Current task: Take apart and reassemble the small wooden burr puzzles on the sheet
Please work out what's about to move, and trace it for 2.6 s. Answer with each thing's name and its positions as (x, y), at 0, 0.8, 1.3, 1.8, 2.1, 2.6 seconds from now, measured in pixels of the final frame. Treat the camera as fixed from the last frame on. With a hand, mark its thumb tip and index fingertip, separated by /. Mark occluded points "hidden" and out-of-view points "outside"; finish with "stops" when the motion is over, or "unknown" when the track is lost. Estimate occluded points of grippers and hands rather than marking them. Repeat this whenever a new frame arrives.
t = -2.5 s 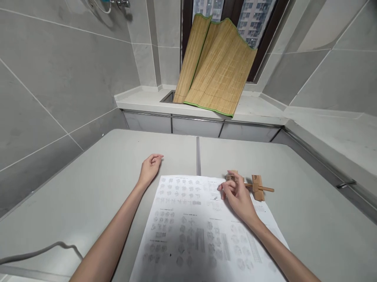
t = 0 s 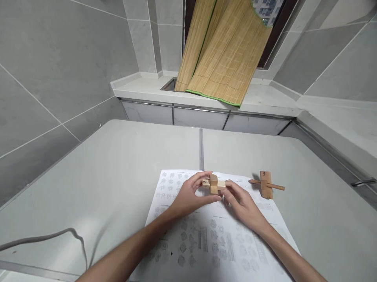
notched wooden burr piece: (219, 185) (220, 188) (220, 187) (217, 187) (216, 187) (216, 193)
notched wooden burr piece: (213, 181) (213, 183) (212, 181) (200, 170) (199, 171) (205, 178)
wooden burr piece with narrow neck: (213, 190) (208, 188) (208, 187) (197, 194) (196, 203) (196, 203)
left hand: (221, 201)/(214, 174) (224, 202)/(216, 175) (221, 200)/(214, 173) (200, 171)/(201, 166) (199, 170)/(201, 166) (211, 183)/(206, 172)
right hand: (223, 189)/(219, 194) (218, 198)/(219, 201) (220, 194)/(215, 185) (220, 190)/(218, 187) (219, 191)/(217, 189) (215, 196)/(215, 196)

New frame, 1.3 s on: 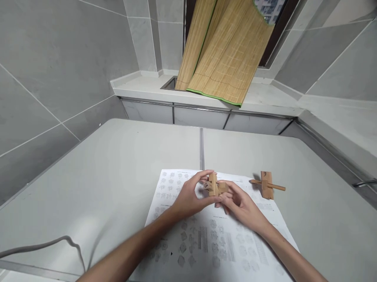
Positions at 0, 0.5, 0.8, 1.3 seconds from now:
notched wooden burr piece: (213, 181) (200, 170) (200, 171) (205, 178)
wooden burr piece with narrow neck: (209, 187) (197, 194) (196, 203) (196, 203)
left hand: (221, 200)/(215, 173) (200, 170)/(201, 166) (200, 170)/(201, 166) (212, 182)/(206, 172)
right hand: (220, 194)/(215, 184) (221, 190)/(218, 186) (219, 191)/(217, 189) (215, 196)/(215, 196)

